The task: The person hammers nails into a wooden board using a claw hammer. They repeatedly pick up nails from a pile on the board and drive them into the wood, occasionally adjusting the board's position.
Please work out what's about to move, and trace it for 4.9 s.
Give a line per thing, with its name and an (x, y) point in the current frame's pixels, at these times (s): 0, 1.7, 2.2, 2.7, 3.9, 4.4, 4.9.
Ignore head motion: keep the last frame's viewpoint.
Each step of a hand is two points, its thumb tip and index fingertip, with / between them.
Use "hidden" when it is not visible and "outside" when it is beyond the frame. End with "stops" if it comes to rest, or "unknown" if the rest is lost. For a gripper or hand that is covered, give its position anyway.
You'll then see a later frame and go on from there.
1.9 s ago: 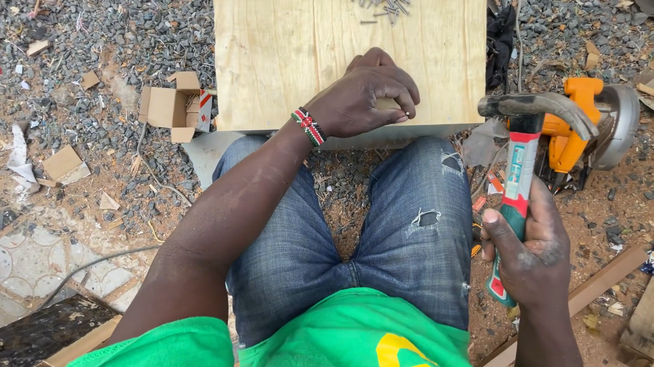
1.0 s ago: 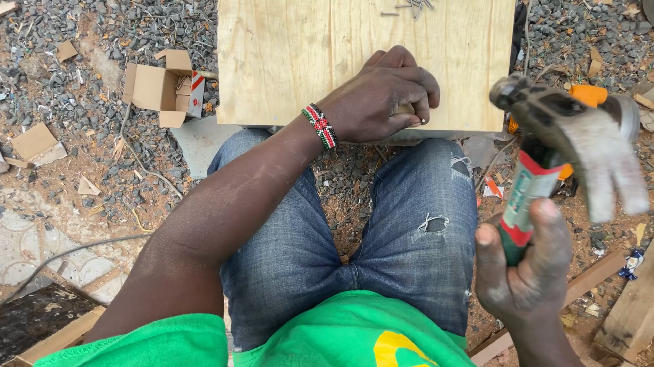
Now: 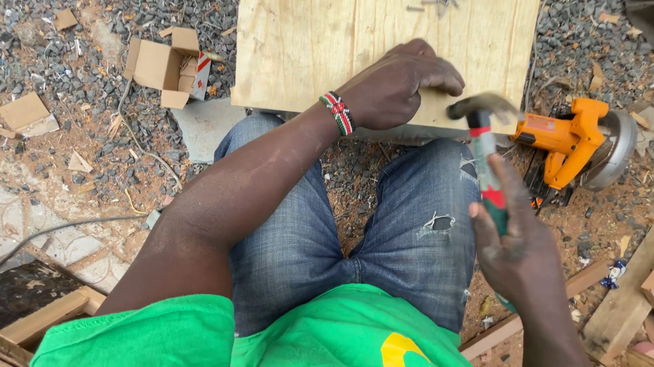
claw hammer with green and red handle: (488, 178) (512, 232) (485, 199) (473, 167) stops
wooden board on a box frame: (386, 46) (386, 46) (386, 46) outside outside outside outside
right hand: (474, 214)/(498, 159) (488, 255)/(518, 220) (471, 217)/(483, 203) (545, 82)/(492, 75) (410, 106)/(445, 112) (306, 123)/(367, 126) (296, 149)/(362, 126)

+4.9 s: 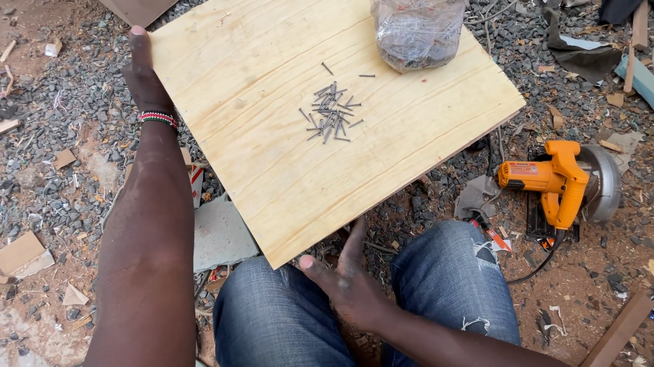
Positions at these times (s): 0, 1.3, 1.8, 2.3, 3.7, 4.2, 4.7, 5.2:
wooden board on a box frame: (327, 102) (358, 108) (369, 116) (370, 111) (380, 134) (372, 133) stops
right hand: (306, 259)/(363, 214) (509, 172)/(496, 159) (505, 143)/(509, 129) (483, 109)/(488, 125) (497, 116)/(476, 96) (500, 121)/(485, 116) stops

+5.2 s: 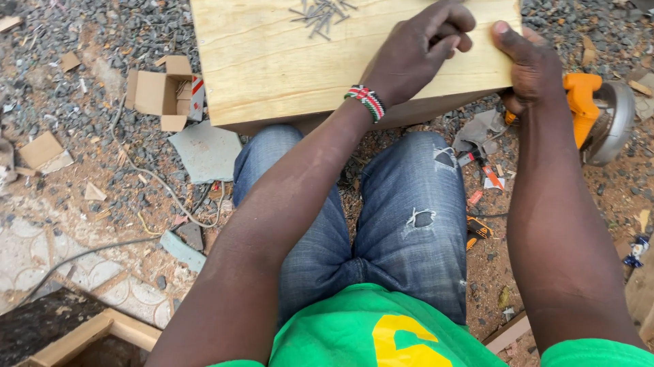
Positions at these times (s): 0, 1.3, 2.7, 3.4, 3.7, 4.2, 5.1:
claw hammer with green and red handle: (465, 160) (465, 160) (477, 152) (500, 167) (571, 154) (633, 136) (540, 131)
wooden board on a box frame: (353, 36) (372, 39) (340, 35) stops
small steel nail: hidden (367, 35) (484, 74) (484, 76) (485, 76) (484, 73) (481, 78)
left hand: (453, 41)/(469, 22) (373, 47)/(375, 46) (484, 74)/(485, 80) (485, 78)/(481, 84) (485, 78)/(481, 85) (485, 75)/(483, 84) (486, 81)/(488, 81)
right hand: (496, 30)/(491, 30) (496, 31)/(485, 9) (443, 153)/(445, 163) (486, 157)/(488, 165) (567, 211)/(559, 174) (580, 146)/(599, 122) (527, 166)/(546, 110)

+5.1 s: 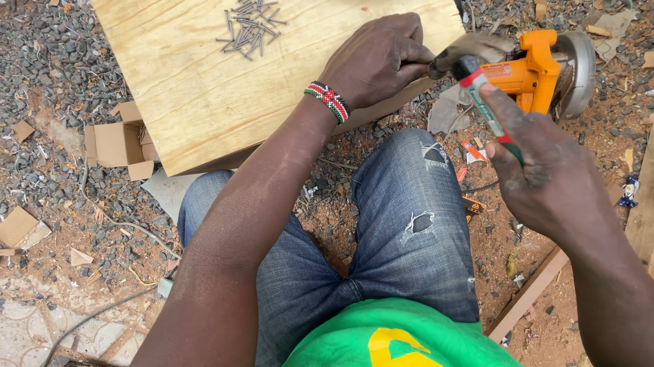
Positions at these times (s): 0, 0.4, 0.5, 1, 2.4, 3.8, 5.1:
claw hammer with green and red handle: (493, 117) (505, 111) (529, 100) (481, 50) (488, 44) (504, 113) (540, 115)
wooden board on a box frame: (271, 51) (271, 51) (271, 51) (277, 47) (295, 58) (282, 55) (282, 55)
left hand: (434, 69)/(437, 67) (434, 67)/(434, 68) (433, 66)/(432, 70) (427, 86)/(421, 25) (424, 91)/(399, 18) (434, 89)/(401, 22) (434, 91)/(403, 14)
right hand: (494, 148)/(499, 87) (488, 142)/(523, 79) (498, 124)/(550, 71) (443, 26)/(449, 28) (450, 37)/(462, 41) (494, 123)/(491, 120) (490, 129)/(513, 132)

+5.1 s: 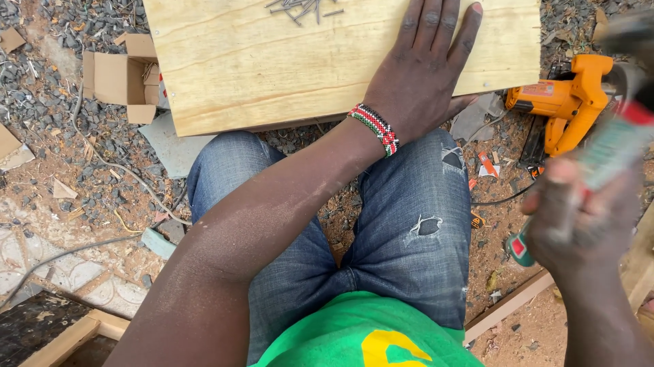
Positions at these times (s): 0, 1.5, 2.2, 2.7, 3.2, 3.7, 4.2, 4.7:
claw hammer with green and red handle: (603, 158) (520, 147) (518, 156) (430, 173) (401, 160) (402, 158) (449, 184) (413, 199)
small steel nail: hidden hidden (326, 95) (337, 102) (333, 99) (335, 102) stops
left hand: (483, 100)/(478, 6) outside/(377, 8) (326, 99)/(327, 105) (334, 103)/(339, 106) (335, 103)/(337, 105) (334, 103)/(331, 107) (337, 120)/(292, 34) (330, 117)/(303, 46)
right hand: (539, 158)/(559, 165) (500, 149)/(506, 161) (497, 155)/(501, 177) (410, 188)/(411, 177) (390, 178)/(414, 170) (388, 173)/(414, 171) (443, 200)/(444, 176) (403, 220)/(414, 201)

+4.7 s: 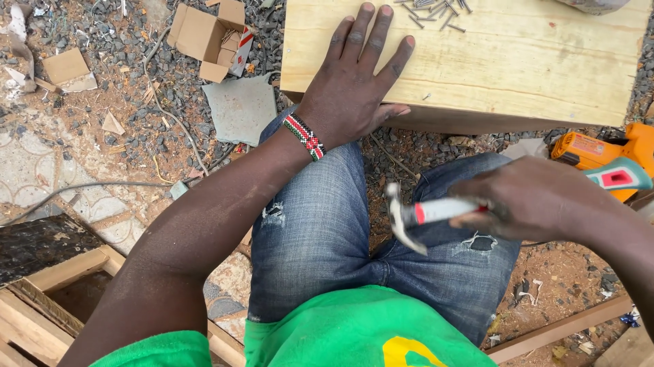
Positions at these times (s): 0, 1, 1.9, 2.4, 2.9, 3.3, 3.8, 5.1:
claw hammer with green and red handle: (470, 206) (480, 153) (482, 142) (545, 165) (537, 163) (541, 161) (536, 163) (493, 128)
small steel nail: hidden hidden hidden hidden hidden (339, 55) (325, 85) (328, 86)
right hand: (457, 222)/(469, 209) (493, 156)/(486, 180) (469, 143)/(473, 183) (546, 151)/(522, 187) (539, 154)/(513, 181) (539, 159)/(519, 174) (517, 169)/(517, 175) (433, 139)/(437, 140)

